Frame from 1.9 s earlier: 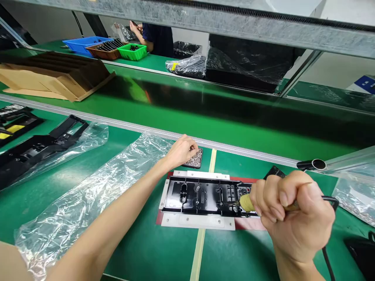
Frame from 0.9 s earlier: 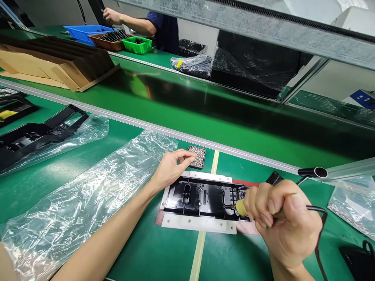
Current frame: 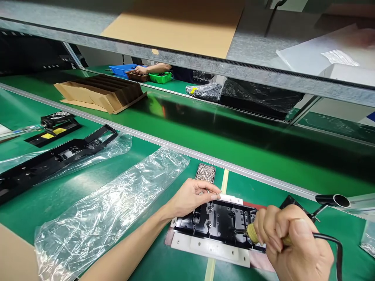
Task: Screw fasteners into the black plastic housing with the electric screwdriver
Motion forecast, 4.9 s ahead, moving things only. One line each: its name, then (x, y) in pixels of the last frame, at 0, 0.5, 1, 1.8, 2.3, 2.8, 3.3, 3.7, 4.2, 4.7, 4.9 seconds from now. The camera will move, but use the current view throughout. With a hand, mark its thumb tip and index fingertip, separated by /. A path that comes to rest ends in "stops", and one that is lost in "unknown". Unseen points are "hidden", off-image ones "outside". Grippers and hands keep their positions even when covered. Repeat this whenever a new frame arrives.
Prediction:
corded electric screwdriver with yellow grip: (253, 233) (252, 234) (253, 232) (253, 231) (253, 231) (252, 232) (253, 232) (257, 235) (260, 238) stops
left hand: (220, 196)/(221, 195) (225, 203)/(229, 206) (232, 210)/(234, 221) (228, 219)/(230, 218) (216, 216)/(238, 212) (221, 206)/(231, 200) (210, 205)/(216, 200) (207, 209)/(213, 206) stops
right hand: (296, 212)/(284, 241) (295, 217)/(285, 246) (294, 216)/(283, 243) (293, 217)/(284, 244) (293, 218)/(284, 245) (291, 214)/(283, 243) (279, 208)/(274, 234) (278, 210)/(272, 235) (279, 210)/(273, 234) (280, 211)/(276, 238) (279, 211)/(277, 239)

